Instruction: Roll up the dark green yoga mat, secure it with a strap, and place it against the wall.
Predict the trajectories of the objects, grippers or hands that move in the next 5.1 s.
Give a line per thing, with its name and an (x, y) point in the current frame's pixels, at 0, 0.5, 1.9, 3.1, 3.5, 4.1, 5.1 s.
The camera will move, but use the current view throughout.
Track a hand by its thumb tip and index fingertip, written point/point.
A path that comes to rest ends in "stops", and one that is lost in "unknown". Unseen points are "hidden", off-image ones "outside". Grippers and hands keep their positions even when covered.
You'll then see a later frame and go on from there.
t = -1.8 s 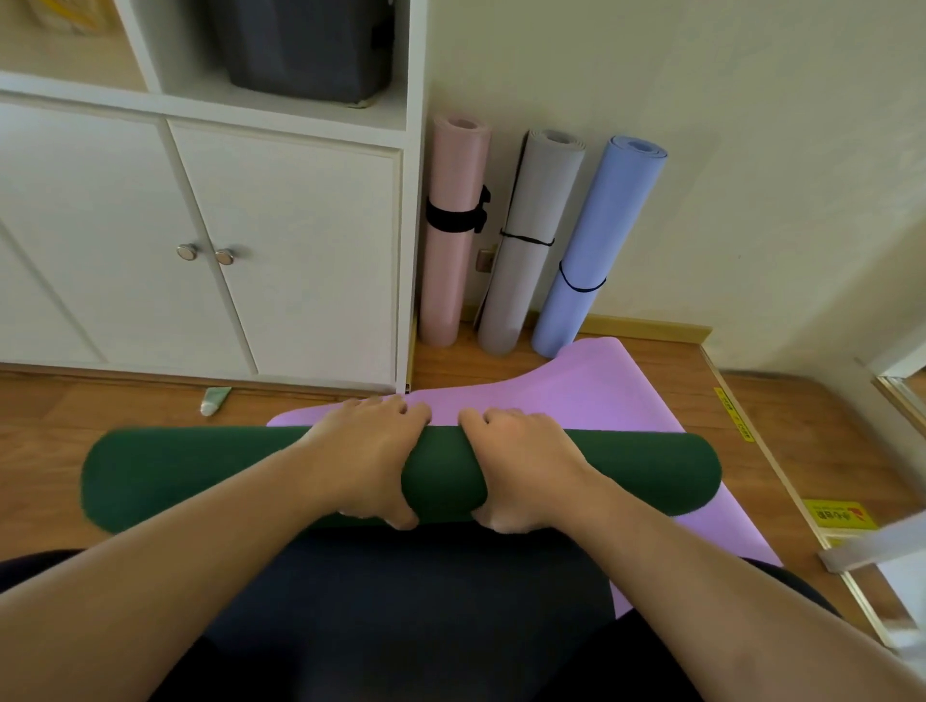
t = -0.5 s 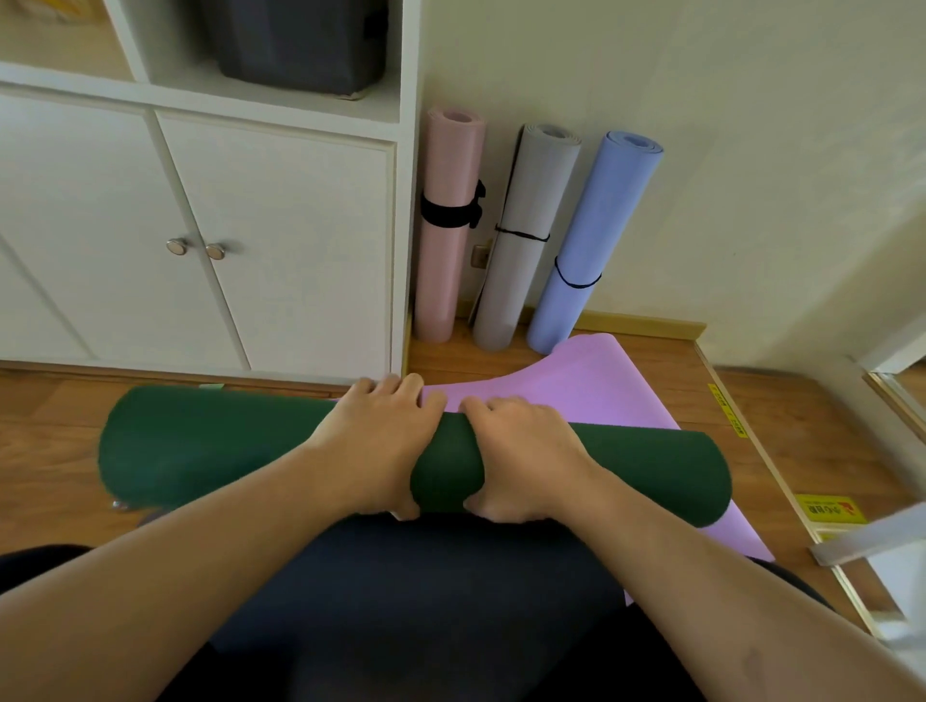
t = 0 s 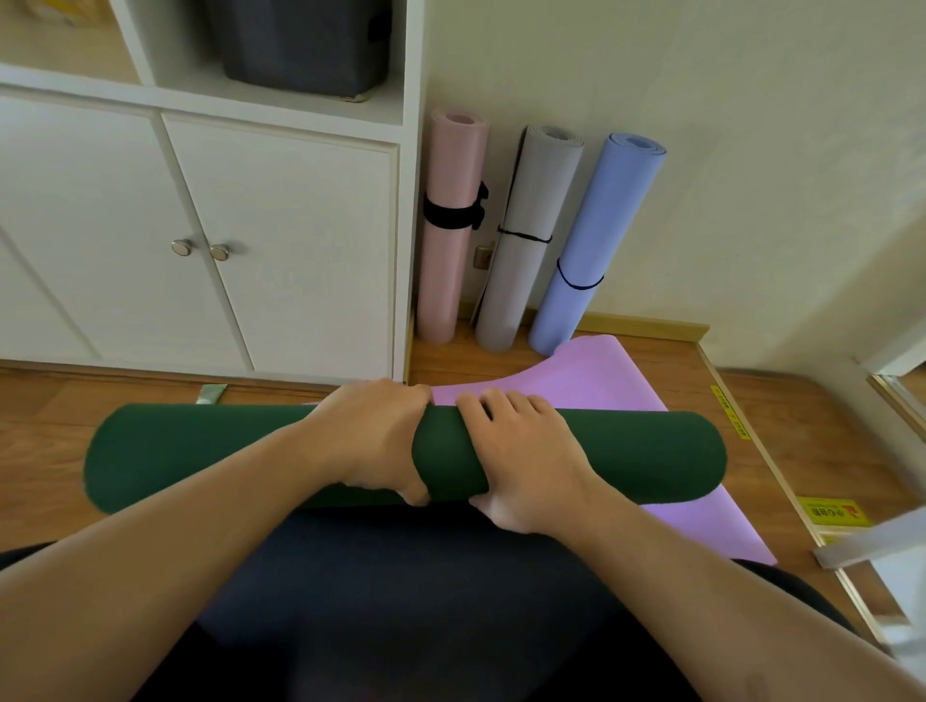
dark green yoga mat: (440, 454) (439, 444) (446, 445) (450, 455) (434, 477) (441, 465) (434, 473)
left hand: (434, 503)/(425, 426) (428, 482)/(425, 402) (430, 492)/(436, 399) (432, 496)/(443, 396) (430, 519)/(423, 448) (435, 512)/(428, 420) (430, 521)/(430, 435)
right hand: (469, 497)/(462, 407) (473, 497)/(462, 374) (478, 504)/(471, 368) (480, 497)/(480, 405) (465, 515)/(457, 414) (471, 508)/(462, 381) (466, 513)/(454, 407)

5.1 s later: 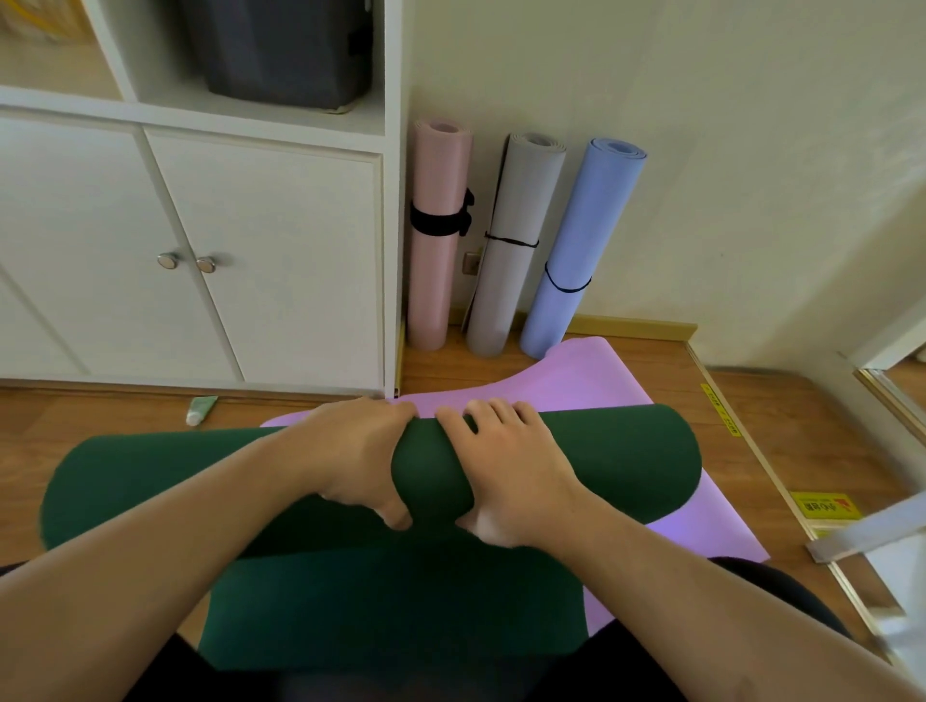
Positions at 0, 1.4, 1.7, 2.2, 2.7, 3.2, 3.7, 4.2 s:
dark green yoga mat: (421, 479) (435, 467) (441, 471) (428, 467) (432, 451) (441, 453) (426, 467) (446, 475)
left hand: (417, 527)/(417, 441) (431, 515)/(430, 420) (411, 529)/(437, 395) (417, 520)/(419, 424) (413, 499)/(417, 401) (411, 501)/(434, 370) (410, 518)/(411, 427) (412, 513)/(433, 411)
right hand: (454, 518)/(440, 412) (469, 523)/(460, 396) (460, 518)/(459, 416) (452, 513)/(446, 402) (458, 502)/(450, 387) (453, 494)/(450, 383) (455, 517)/(446, 394) (445, 518)/(446, 415)

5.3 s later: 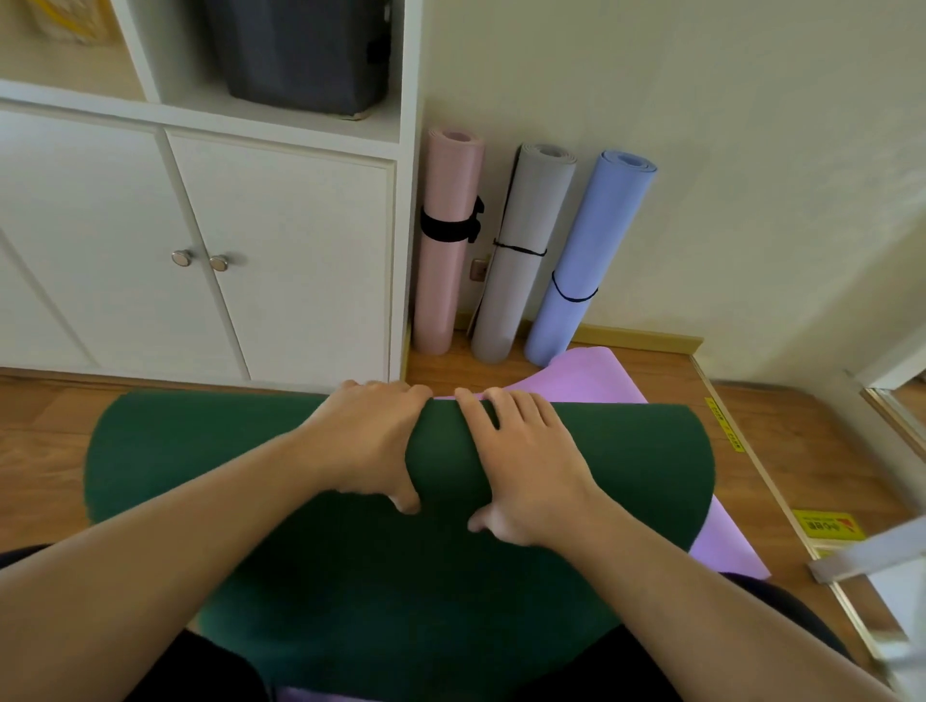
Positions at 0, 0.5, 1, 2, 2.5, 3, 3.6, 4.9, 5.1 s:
left hand: (427, 513)/(434, 413) (423, 517)/(439, 398) (422, 524)/(415, 436) (422, 516)/(430, 415) (419, 520)/(446, 405) (423, 529)/(443, 387) (432, 513)/(443, 404) (408, 540)/(452, 387) (406, 528)/(445, 402)
right hand: (463, 522)/(458, 381) (461, 511)/(458, 392) (457, 529)/(448, 400) (454, 521)/(451, 398) (455, 516)/(456, 376) (461, 519)/(454, 389) (461, 532)/(451, 375) (460, 524)/(457, 400) (459, 526)/(454, 406)

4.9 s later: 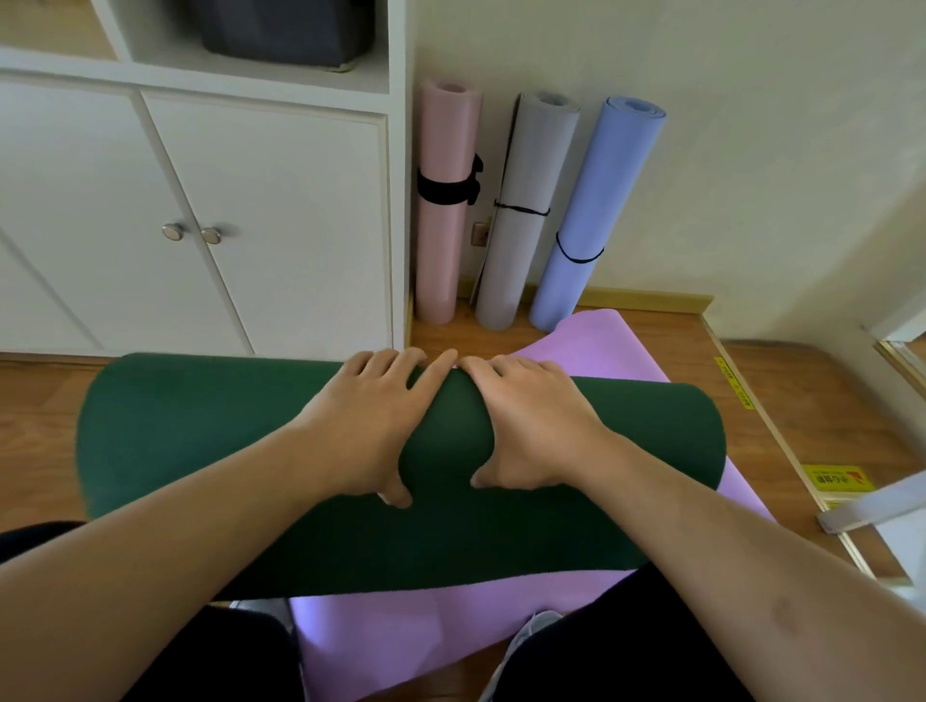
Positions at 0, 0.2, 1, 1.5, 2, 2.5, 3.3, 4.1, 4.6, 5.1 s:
dark green yoga mat: (438, 437) (443, 440) (444, 427) (437, 435) (427, 437) (451, 439) (441, 373) (553, 362) (594, 366) (339, 355)
left hand: (418, 504)/(456, 349) (415, 491)/(450, 366) (425, 483)/(441, 334) (437, 477)/(434, 374) (431, 483)/(434, 380) (427, 478)/(460, 359) (423, 441)/(408, 329) (632, 422)/(576, 227) (700, 342)/(663, 228) (460, 273)/(369, 105)
right hand: (469, 486)/(461, 363) (468, 488)/(459, 369) (463, 481)/(460, 355) (473, 488)/(458, 336) (461, 484)/(436, 361) (456, 492)/(462, 377) (642, 296)/(630, 286) (646, 284)/(695, 216) (646, 295)/(698, 238) (357, 210)/(432, 104)

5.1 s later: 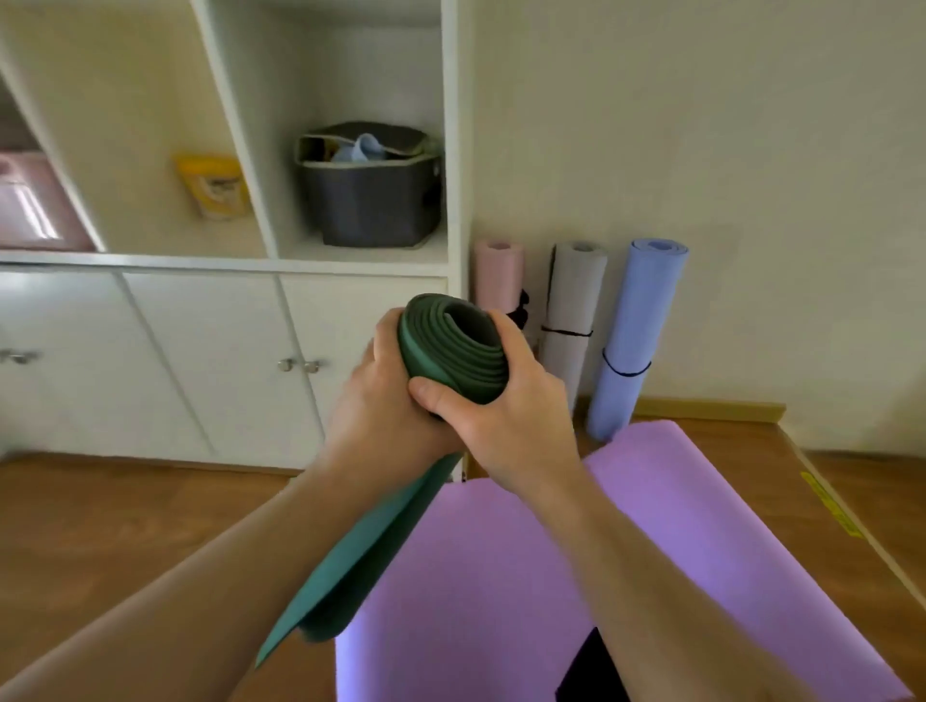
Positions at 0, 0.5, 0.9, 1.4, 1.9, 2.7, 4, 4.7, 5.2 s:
dark green yoga mat: (396, 478) (177, 561) (109, 594) (117, 591) (113, 598) (112, 615) (154, 583) (159, 572) (158, 581)
left hand: (484, 415)/(423, 311) (221, 471)/(143, 408) (87, 509)/(108, 455) (165, 418)/(182, 398) (168, 441)/(176, 421) (167, 424)/(175, 422) (183, 421)/(182, 439) (226, 400)/(229, 416) (210, 417)/(220, 414)
right hand: (411, 383)/(462, 310) (122, 481)/(195, 386) (64, 545)/(135, 415) (61, 552)/(142, 423) (47, 557)/(167, 479) (76, 548)/(79, 555) (185, 513)/(186, 508) (199, 507)/(208, 505) (183, 503)/(185, 506)

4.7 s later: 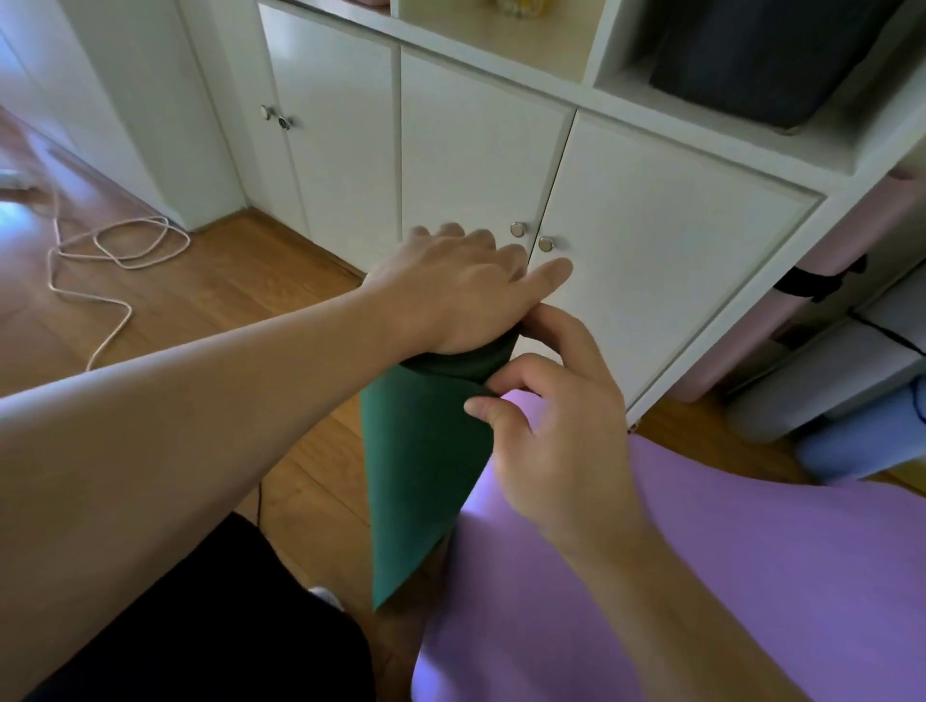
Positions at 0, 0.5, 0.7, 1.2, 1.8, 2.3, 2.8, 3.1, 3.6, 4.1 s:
dark green yoga mat: (424, 446) (430, 464) (420, 472) (415, 464) (411, 454) (423, 439) (414, 464) (384, 452) (393, 442) (385, 450)
left hand: (550, 274)/(527, 290) (525, 289)/(524, 285) (514, 275)/(491, 301) (401, 322)/(430, 296) (465, 270)/(456, 288) (498, 272)/(493, 268) (495, 277)/(445, 285) (464, 292)/(447, 290) (465, 361)/(456, 268) (494, 340)/(465, 276)
right hand: (481, 395)/(499, 402) (480, 390)/(498, 405) (497, 398)/(511, 409) (513, 388)/(521, 401) (498, 377)/(497, 387) (513, 365)/(517, 368) (494, 368)/(509, 382) (475, 353)/(475, 367) (486, 332)/(481, 333) (302, 393)/(457, 293)

